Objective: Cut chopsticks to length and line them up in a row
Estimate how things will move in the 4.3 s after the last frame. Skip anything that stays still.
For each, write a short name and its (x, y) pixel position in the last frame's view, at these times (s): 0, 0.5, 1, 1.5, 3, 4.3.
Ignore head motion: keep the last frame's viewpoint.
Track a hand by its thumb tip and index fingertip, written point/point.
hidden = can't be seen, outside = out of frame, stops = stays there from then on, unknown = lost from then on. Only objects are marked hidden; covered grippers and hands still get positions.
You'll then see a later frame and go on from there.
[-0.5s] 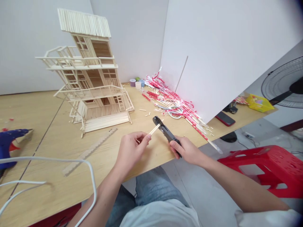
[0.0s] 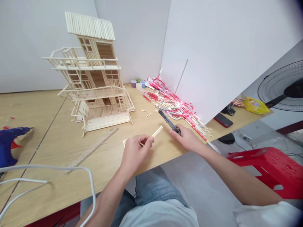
pair of short chopstick pieces: (156, 132) (137, 151) (142, 146) (141, 141) (137, 144) (137, 143)
left hand: (154, 138)/(154, 145) (135, 161)/(139, 166) (142, 157)/(146, 161) (130, 161)/(132, 167) stops
right hand: (170, 131)/(174, 132) (164, 134)/(166, 126) (139, 145)/(142, 148) (142, 142)/(144, 141) (143, 150)/(140, 145) (139, 153)/(136, 139)

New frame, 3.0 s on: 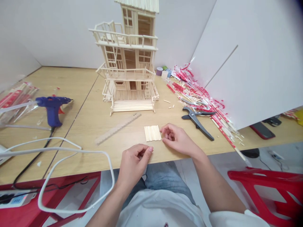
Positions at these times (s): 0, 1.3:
right hand: (164, 141)/(162, 135) (160, 142)/(158, 128)

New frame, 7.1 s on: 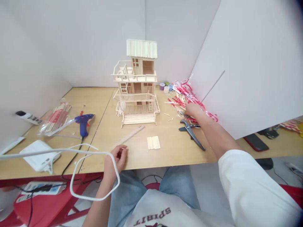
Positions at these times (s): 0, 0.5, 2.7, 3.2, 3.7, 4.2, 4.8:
right hand: (183, 112)/(185, 109) (192, 107)/(190, 110) (186, 101)/(187, 101) (181, 96)/(182, 95) (181, 94)/(182, 95) (140, 149)/(139, 147) (174, 152)/(175, 153)

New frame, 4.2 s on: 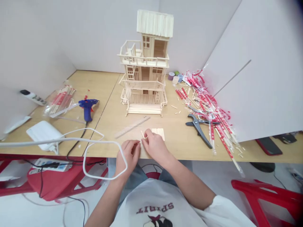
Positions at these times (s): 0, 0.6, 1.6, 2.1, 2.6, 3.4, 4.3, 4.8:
single short chopstick piece: (143, 134) (143, 130) (149, 132) (151, 136) stops
left hand: (139, 145)/(140, 143) (146, 144)/(149, 134) (150, 140)/(151, 136) (153, 144)/(152, 129) stops
right hand: (144, 140)/(143, 138) (179, 147)/(180, 147) stops

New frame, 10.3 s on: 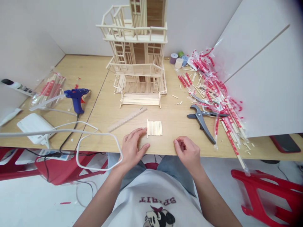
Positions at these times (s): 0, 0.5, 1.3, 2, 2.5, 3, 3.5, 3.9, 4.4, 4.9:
clear plastic ruler: (128, 119) (128, 119) (128, 119) (128, 119) (128, 119) (128, 119) (128, 119) (128, 119) (126, 120) (150, 132)
left hand: (148, 143)/(147, 131) (149, 143)/(147, 131) (149, 142)/(148, 129) (149, 144)/(148, 131) (150, 144)/(148, 131) (149, 144)/(148, 131) (149, 144)/(148, 131) (127, 131)/(126, 123) (118, 130)/(115, 128) (133, 140)/(128, 137)
right hand: (177, 142)/(176, 143) (177, 142)/(176, 143) (176, 142)/(176, 143) (175, 142)/(175, 141) (161, 138)/(163, 130) (160, 138)/(162, 130) (160, 138)/(162, 130) (166, 135)/(167, 130) (168, 136)/(168, 131) (170, 129)/(169, 120)

